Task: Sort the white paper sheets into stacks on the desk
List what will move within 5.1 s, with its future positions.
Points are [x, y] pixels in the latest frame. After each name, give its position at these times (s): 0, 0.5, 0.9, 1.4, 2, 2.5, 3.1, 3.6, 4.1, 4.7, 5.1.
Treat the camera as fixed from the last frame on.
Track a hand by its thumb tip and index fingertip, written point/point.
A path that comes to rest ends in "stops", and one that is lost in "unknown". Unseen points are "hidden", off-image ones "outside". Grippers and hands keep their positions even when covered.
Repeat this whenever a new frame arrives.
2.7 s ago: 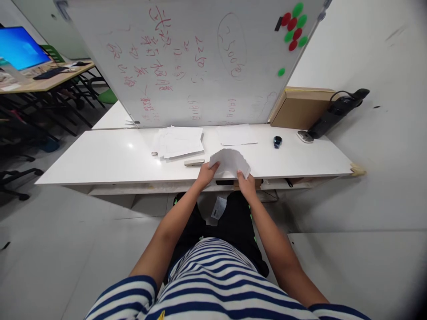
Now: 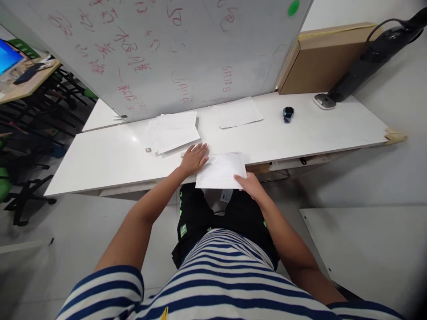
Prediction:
bunch of white paper sheets: [222, 171] [221, 173] [234, 175] [228, 180] [225, 185] [244, 123] [240, 116] stops
bunch of white paper sheets: hidden hidden hidden hidden hidden hidden hidden hidden [171, 132] [183, 132] [174, 131]
left hand: [207, 158]/[209, 150] [192, 146]/[197, 142] [187, 153]/[189, 150] [193, 159]/[190, 154] [192, 159]/[190, 155] [192, 158]/[190, 154] [192, 158]/[189, 153] [192, 156]/[189, 152] [184, 150]/[183, 144] [179, 137]/[177, 137] [164, 132]/[165, 135]
right hand: [234, 177]/[233, 178] [234, 179]/[234, 181] [247, 183]/[246, 181] [241, 186]/[241, 185] [236, 189]/[236, 190] [256, 123]/[256, 123] [246, 114]/[256, 98] [230, 146]/[237, 131] stops

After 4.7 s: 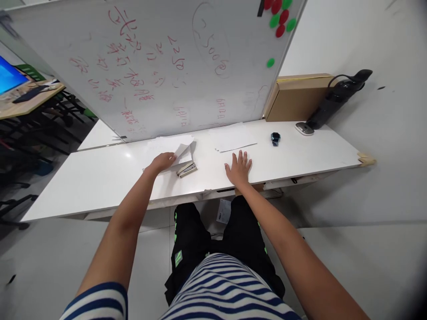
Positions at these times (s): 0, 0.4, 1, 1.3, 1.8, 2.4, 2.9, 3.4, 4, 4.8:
bunch of white paper sheets: [181, 153] [173, 152] [174, 151] [181, 154] [188, 154] [228, 195] [220, 207] [221, 207] [218, 204] [233, 201]
left hand: [177, 158]/[176, 157] [164, 153]/[164, 155] [180, 165]/[179, 156] [176, 157]/[174, 160] [183, 177]/[185, 173] [211, 207]/[211, 199] [194, 203]/[195, 204] [192, 204]/[191, 206] [185, 201]/[182, 214] [134, 142]/[137, 154]
right hand: [227, 164]/[234, 154] [227, 165]/[234, 154] [228, 165]/[234, 154] [228, 165]/[234, 154] [228, 168]/[229, 160] [240, 200]/[238, 196] [240, 209]/[235, 207] [241, 211]/[236, 211] [238, 209]/[236, 204] [249, 211]/[249, 205]

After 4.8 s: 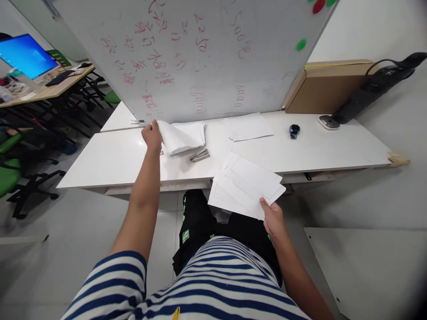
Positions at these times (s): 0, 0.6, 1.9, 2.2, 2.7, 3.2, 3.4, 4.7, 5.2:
bunch of white paper sheets: [245, 186] [249, 182] [233, 130] [222, 144] [225, 152] [225, 157] [225, 157] [238, 181] [230, 177]
left hand: [154, 122]/[155, 134] [212, 170]/[217, 172] [207, 142]/[203, 132] [206, 153]/[203, 144] [209, 157]/[207, 151] [212, 163]/[212, 159] [214, 162]/[213, 159] [204, 165]/[207, 159] [209, 161]/[208, 156]
right hand: [260, 197]/[260, 193] [265, 197]/[265, 192] [250, 139]/[252, 134] [239, 155]/[239, 148] [240, 159]/[239, 153] [238, 163]/[239, 156] [238, 163]/[239, 155] [252, 189]/[252, 189] [242, 183]/[242, 180]

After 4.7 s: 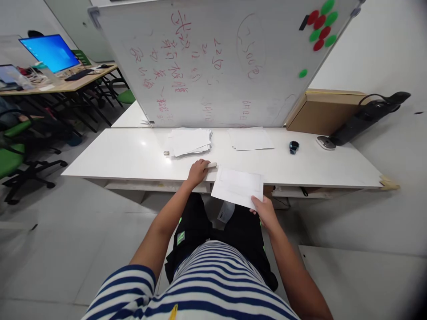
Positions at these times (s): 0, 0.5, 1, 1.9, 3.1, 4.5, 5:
bunch of white paper sheets: [238, 188] [231, 183] [232, 184] [232, 183] [243, 194] [253, 140] [252, 140]
left hand: [207, 169]/[210, 164] [213, 165]/[212, 161] [218, 154]/[218, 155] [219, 158]/[220, 158] [204, 160]/[205, 162] stops
right hand: [251, 197]/[251, 197] [242, 190]/[242, 188] [243, 191]/[243, 189] [245, 191]/[244, 189] [257, 202]/[257, 200] [268, 140]/[266, 139] [257, 151]/[267, 144]

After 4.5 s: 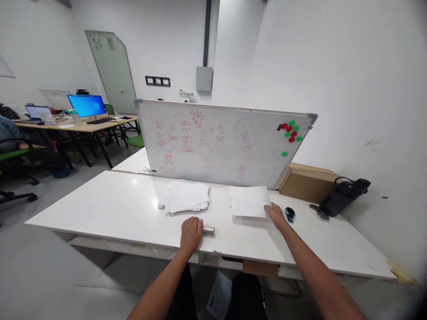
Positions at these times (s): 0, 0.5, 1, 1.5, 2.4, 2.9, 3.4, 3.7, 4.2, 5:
bunch of white paper sheets: [186, 196] [186, 196] [186, 196] [186, 196] [186, 196] [185, 194] [198, 233] [229, 247] [233, 256] [236, 254]
left hand: [201, 221]/[202, 225] [201, 221]/[203, 223] [201, 220]/[203, 222] [201, 220]/[203, 221] [186, 213]/[185, 201] [174, 207]/[172, 212] [196, 247]/[190, 252] [225, 284]/[229, 279] [229, 279]/[229, 278] [230, 284]/[233, 279]
right hand: [266, 206]/[264, 203] [256, 216]/[264, 208] [255, 216]/[261, 208] [254, 215]/[261, 208] [254, 215]/[262, 208] [255, 216]/[261, 209] [222, 259]/[226, 236] [229, 274]/[228, 256] [239, 277]/[234, 262] [239, 274]/[232, 266]

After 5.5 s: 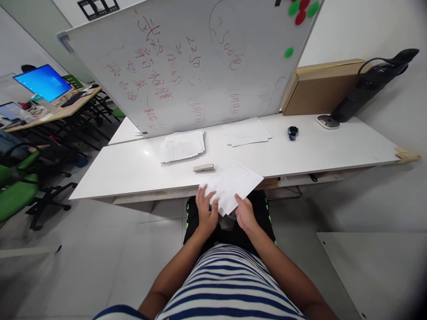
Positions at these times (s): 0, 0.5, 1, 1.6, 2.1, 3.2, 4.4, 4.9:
bunch of white paper sheets: [232, 186] [233, 186] [234, 175] [211, 166] [207, 166] [215, 180] [235, 184] [237, 182]
left hand: [216, 199]/[214, 191] [212, 193]/[212, 190] [208, 179]/[209, 179] [193, 173]/[192, 169] [193, 171]/[193, 164] [204, 179]/[204, 177] [208, 154]/[211, 155] [202, 150]/[205, 152]
right hand: [235, 193]/[234, 190] [229, 202]/[227, 199] [252, 185]/[249, 176] [226, 168]/[227, 165] [223, 172]/[223, 168] [228, 183]/[229, 182] [247, 187]/[247, 184] [249, 187]/[248, 185]

